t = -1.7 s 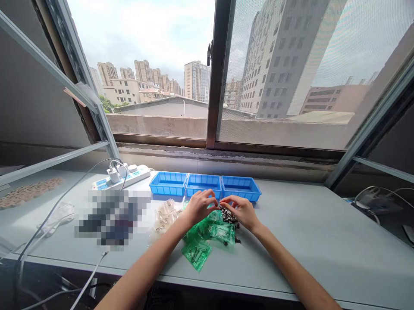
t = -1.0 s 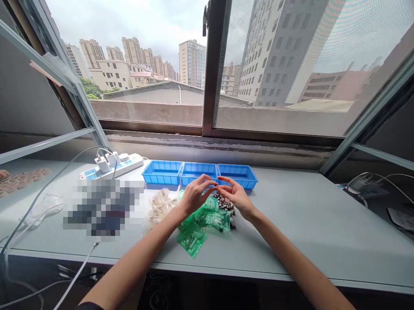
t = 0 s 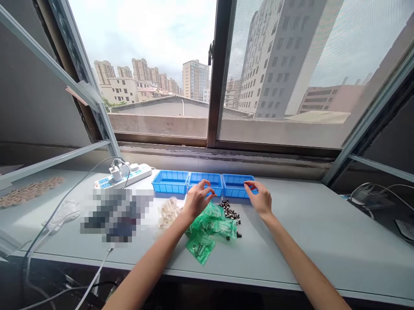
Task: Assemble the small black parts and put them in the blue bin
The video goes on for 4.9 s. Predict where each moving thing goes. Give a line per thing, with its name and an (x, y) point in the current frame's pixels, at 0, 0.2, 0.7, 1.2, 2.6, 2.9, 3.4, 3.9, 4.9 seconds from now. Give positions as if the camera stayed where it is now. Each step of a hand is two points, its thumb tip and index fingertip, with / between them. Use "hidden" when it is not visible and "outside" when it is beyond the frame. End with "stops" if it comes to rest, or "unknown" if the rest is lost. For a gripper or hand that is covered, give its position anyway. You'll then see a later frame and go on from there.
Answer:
small black part: hidden hidden hidden hidden (223, 201) (224, 199) (222, 198) (223, 198) (229, 189)
left hand: (215, 193)/(212, 193) (216, 193)/(212, 193) (219, 195)/(215, 193) (218, 195)/(212, 197) (220, 198)/(216, 200) (219, 199)/(216, 199) (221, 204)/(222, 196) (223, 203)/(221, 201) (221, 197)/(217, 190)
right hand: (245, 182)/(244, 185) (244, 184)/(242, 186) (241, 185)/(238, 190) (226, 203)/(221, 198) (227, 202)/(222, 200) (226, 201)/(223, 198) (224, 199)/(222, 192) (223, 200)/(221, 191) (231, 189)/(225, 189)

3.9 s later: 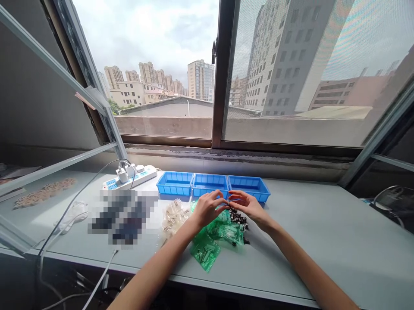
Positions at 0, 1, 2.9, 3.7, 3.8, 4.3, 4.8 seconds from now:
small black part: (228, 201) (235, 192) hidden hidden hidden hidden hidden
left hand: (229, 207)/(226, 204) (226, 200)/(222, 192) unknown
right hand: (229, 204)/(227, 193) (236, 192)/(231, 192) (214, 222)/(222, 228) (249, 193)/(245, 191) (248, 194)/(245, 191) (246, 196)/(245, 186) (245, 196)/(241, 196)

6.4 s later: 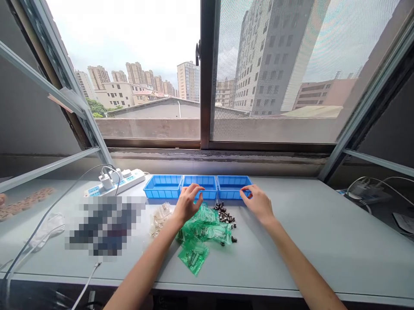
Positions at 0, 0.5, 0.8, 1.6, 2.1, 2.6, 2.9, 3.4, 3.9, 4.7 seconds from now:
small black part: hidden hidden hidden hidden (224, 204) (221, 205) (217, 205) stops
left hand: (201, 193)/(205, 191) (211, 203)/(210, 205) (212, 202)/(210, 206) (211, 206)/(210, 207) (213, 205)/(210, 208) (216, 209)/(214, 206) (218, 209)/(214, 206) (213, 204)/(212, 205) (217, 209)/(213, 202) (214, 206)/(213, 202)
right hand: (242, 191)/(241, 193) (226, 205)/(223, 205) (226, 207)/(223, 207) (227, 204)/(222, 202) (225, 205)/(224, 206) (223, 205)/(223, 206) (217, 206)/(217, 206) (218, 202)/(218, 202) (216, 205)/(215, 203) (215, 206)/(214, 204)

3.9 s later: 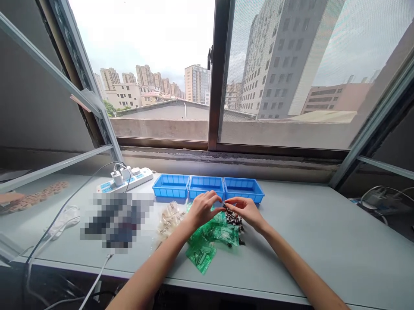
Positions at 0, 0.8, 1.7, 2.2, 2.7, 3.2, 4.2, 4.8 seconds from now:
small black part: (224, 205) (222, 203) (247, 186) (249, 188) hidden hidden hidden hidden
left hand: (225, 209)/(220, 202) (221, 206)/(220, 203) (219, 202)/(217, 203) (219, 203)/(217, 206) (219, 204)/(217, 207) (220, 206)/(214, 208) (222, 210)/(218, 212) (222, 210)/(219, 211)
right hand: (224, 205)/(222, 204) (223, 206)/(221, 205) (246, 186)/(244, 187) (250, 188)/(247, 189) (246, 191)/(242, 190) (231, 208)/(228, 207) (227, 208)/(226, 205) (227, 206)/(227, 196)

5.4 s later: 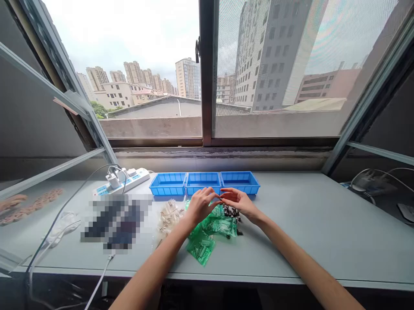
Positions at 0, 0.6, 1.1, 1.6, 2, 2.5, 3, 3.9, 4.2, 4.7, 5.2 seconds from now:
small black part: (221, 198) (221, 198) (222, 197) (244, 180) (251, 178) (239, 184) hidden hidden hidden hidden hidden
right hand: (221, 200)/(219, 192) (222, 202)/(220, 192) (223, 195)/(220, 189) (243, 179)/(241, 181) (251, 179)/(249, 179) (245, 183)/(240, 181) (239, 203)/(231, 202) (231, 204)/(226, 204) (229, 198)/(226, 197) (220, 200)/(220, 200) (222, 198)/(222, 198)

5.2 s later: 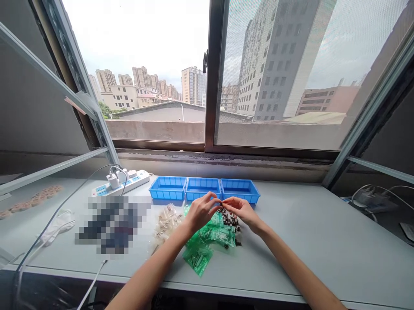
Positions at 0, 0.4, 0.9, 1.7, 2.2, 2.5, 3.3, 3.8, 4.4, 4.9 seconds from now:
small black part: (221, 203) (221, 205) (237, 191) hidden hidden hidden hidden hidden hidden hidden
green plastic bag of parts: (223, 236) (223, 236) (223, 236) (223, 236) (223, 236) (227, 233) (217, 206) (215, 221) (218, 219) (219, 217)
left hand: (221, 206)/(219, 202) (220, 207)/(219, 204) (219, 210)/(215, 211) (220, 210)/(214, 213) (232, 233)/(225, 218) (234, 254)/(232, 227) (221, 205)/(226, 201) (217, 219)/(223, 218) (225, 224)/(220, 219) (224, 225)/(223, 214)
right hand: (222, 205)/(222, 205) (220, 207)/(221, 204) (237, 190)/(234, 192) (243, 190)/(243, 188) (240, 236)/(229, 212) (241, 248)/(224, 211) (236, 228)/(228, 213) (235, 220)/(230, 212) (233, 218)/(230, 213) (230, 219)/(225, 210)

